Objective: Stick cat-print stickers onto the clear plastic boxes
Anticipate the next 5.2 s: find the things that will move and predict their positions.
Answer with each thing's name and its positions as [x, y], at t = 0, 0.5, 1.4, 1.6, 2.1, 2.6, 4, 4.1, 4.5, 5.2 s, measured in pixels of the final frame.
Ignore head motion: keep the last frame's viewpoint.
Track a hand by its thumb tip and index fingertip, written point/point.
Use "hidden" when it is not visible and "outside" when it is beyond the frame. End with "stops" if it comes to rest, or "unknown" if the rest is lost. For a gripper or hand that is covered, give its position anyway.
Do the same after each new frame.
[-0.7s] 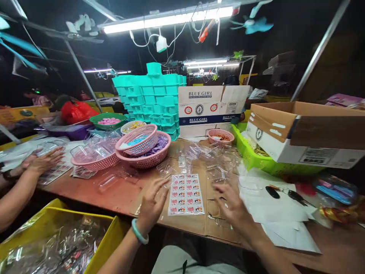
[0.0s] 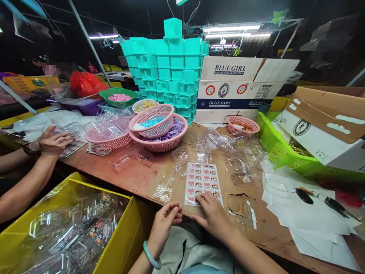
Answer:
cat-print sticker sheet: [203, 183] [204, 185] [211, 180] [209, 178] [207, 177] [207, 176] [208, 180] stops
cat-print sticker: hidden hidden hidden hidden hidden [214, 191] [223, 185] [226, 182] [216, 188] [294, 178]
left hand: [180, 207]/[180, 205] [187, 198]/[183, 195] [204, 187]/[202, 190] [206, 188]/[204, 190] [207, 187]/[205, 187] [210, 185]/[209, 188] [203, 195]/[201, 199] [195, 199]/[193, 200] [218, 188]/[220, 189] [248, 170]/[254, 166]
right hand: [196, 217]/[196, 202] [199, 209]/[197, 205] [209, 197]/[205, 189] [211, 193]/[206, 188] [210, 191]/[206, 186] [210, 190]/[206, 185] [226, 178]/[223, 182] [235, 175]/[232, 178] [224, 198]/[221, 187] [283, 185]/[287, 178]

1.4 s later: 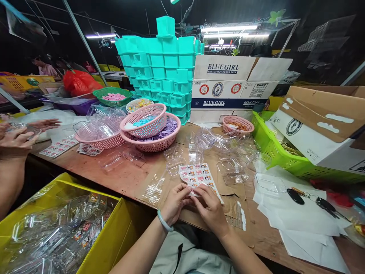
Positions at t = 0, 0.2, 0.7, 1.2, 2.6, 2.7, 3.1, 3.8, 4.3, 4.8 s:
clear plastic box: [236, 177] [236, 177] [236, 177] [236, 177] [236, 177] [236, 177] [236, 177] [238, 172] [228, 178] [204, 180]
cat-print sticker: hidden hidden hidden [202, 192] [212, 186] [215, 183] [203, 189] [283, 178] [246, 165] [233, 171]
left hand: [192, 188]/[190, 191] [193, 189]/[191, 191] [194, 188]/[193, 188] [197, 185]/[197, 189] [191, 196]/[189, 200] [183, 200]/[181, 201] [205, 189]/[207, 190] [238, 170]/[245, 166] [224, 172]/[222, 166] [206, 175]/[205, 169]
right hand: [197, 198]/[193, 190] [199, 194]/[194, 189] [197, 192]/[193, 186] [198, 190]/[194, 186] [215, 178]/[213, 182] [224, 176]/[221, 179] [211, 199]/[208, 188] [272, 186]/[277, 179] [241, 178]/[241, 162] [232, 175]/[229, 173]

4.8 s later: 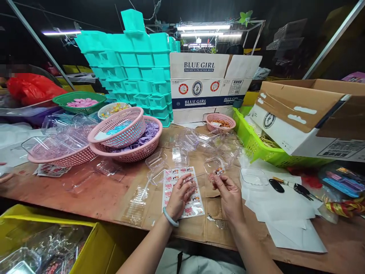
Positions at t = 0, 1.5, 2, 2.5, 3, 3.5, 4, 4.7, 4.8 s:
cat-print sticker sheet: [181, 192] [181, 192] [181, 192] [181, 192] [181, 192] [181, 192] [181, 192] [179, 211] [178, 210]
clear plastic box: [189, 186] [192, 188] [193, 187] [193, 186] [196, 186] [197, 185] [229, 210] [240, 194] [240, 194]
cat-print sticker: [217, 173] [198, 183] [198, 182] [198, 183] [198, 182] [200, 182] [229, 213] [234, 192] [234, 192]
left hand: [190, 182]/[190, 174] [189, 184]/[190, 175] [190, 184]/[190, 176] [190, 183]/[190, 176] [196, 184]/[192, 177] [197, 184]/[193, 177] [224, 211]/[221, 189] unknown
right hand: [216, 178]/[214, 176] [202, 185]/[200, 183] [202, 185]/[200, 183] [201, 185]/[200, 183] [206, 182]/[205, 185] [205, 179]/[207, 181] [244, 210]/[243, 185] [176, 241]/[171, 239] [177, 242]/[172, 235]

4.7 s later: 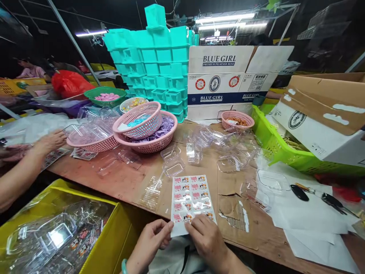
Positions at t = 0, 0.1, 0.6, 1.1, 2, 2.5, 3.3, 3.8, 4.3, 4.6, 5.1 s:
cat-print sticker sheet: [192, 202] [191, 202] [198, 185] [199, 184] [201, 184] [201, 185] [197, 192] stops
clear plastic box: [230, 164] [230, 164] [230, 164] [230, 164] [230, 164] [230, 164] [230, 164] [230, 164] [226, 175] [214, 188] [211, 180]
cat-print sticker: hidden hidden [198, 200] [203, 195] [198, 199] [198, 197] [229, 192] [252, 187] [252, 159] [233, 157] [240, 159]
right hand: [189, 230]/[183, 227] [190, 230]/[185, 224] [198, 204]/[194, 197] [203, 196]/[200, 197] [198, 198]/[195, 199] [199, 199]/[196, 198] [222, 190]/[219, 185] [248, 181]/[243, 180] [238, 173]/[252, 157] [226, 183]/[231, 155] [224, 174]/[236, 157]

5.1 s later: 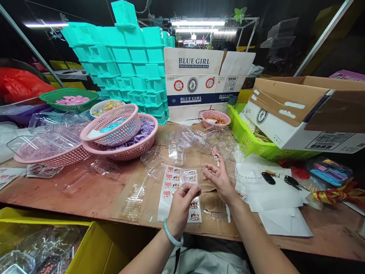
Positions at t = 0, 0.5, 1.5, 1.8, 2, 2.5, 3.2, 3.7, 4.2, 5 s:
cat-print sticker sheet: [179, 194] [179, 194] [179, 194] [179, 194] [179, 194] [179, 194] [179, 194] [186, 194] [193, 189] [196, 186]
clear plastic box: [192, 180] [192, 181] [189, 191] [189, 191] [189, 190] [192, 190] [287, 209] [279, 205] stops
cat-print sticker: [216, 155] [214, 155] [192, 186] [191, 187] [192, 186] [192, 186] [285, 213] [269, 210] stops
left hand: [198, 186]/[200, 187] [183, 185]/[184, 178] [185, 182]/[188, 176] [185, 182]/[188, 176] [185, 182]/[188, 176] [193, 187]/[190, 177] [188, 193]/[183, 182] [180, 189]/[181, 189] [181, 197]/[187, 198] [187, 196]/[191, 198]
right hand: [203, 172]/[215, 153] [206, 175]/[212, 155] [198, 183]/[197, 185] [197, 183]/[196, 186] [197, 183]/[196, 186] [200, 184]/[203, 183] [277, 211]/[292, 196] [185, 208]/[183, 191] [182, 200]/[178, 192] [188, 197]/[183, 193]

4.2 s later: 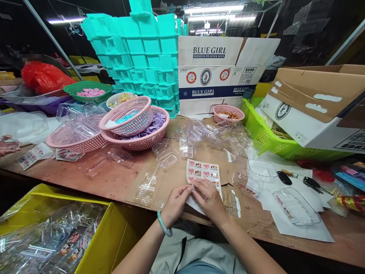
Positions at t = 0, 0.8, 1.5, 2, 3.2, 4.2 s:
cat-print sticker sheet: [204, 182] [206, 179] [202, 193] stops
clear plastic box: [261, 169] [261, 169] [261, 169] [263, 175] [199, 189] [201, 191]
cat-print sticker: hidden [197, 186] [217, 180] [263, 180] [206, 179] [203, 187]
left hand: [192, 188]/[198, 190] [199, 187]/[201, 189] [196, 186]/[195, 181] [217, 187]/[217, 181] [195, 184]/[195, 173] [195, 188]/[197, 175]
right hand: [192, 191]/[189, 183] [199, 188]/[194, 185] [216, 182]/[213, 174] [255, 172]/[252, 170] [213, 178]/[213, 180] [205, 186]/[208, 194]

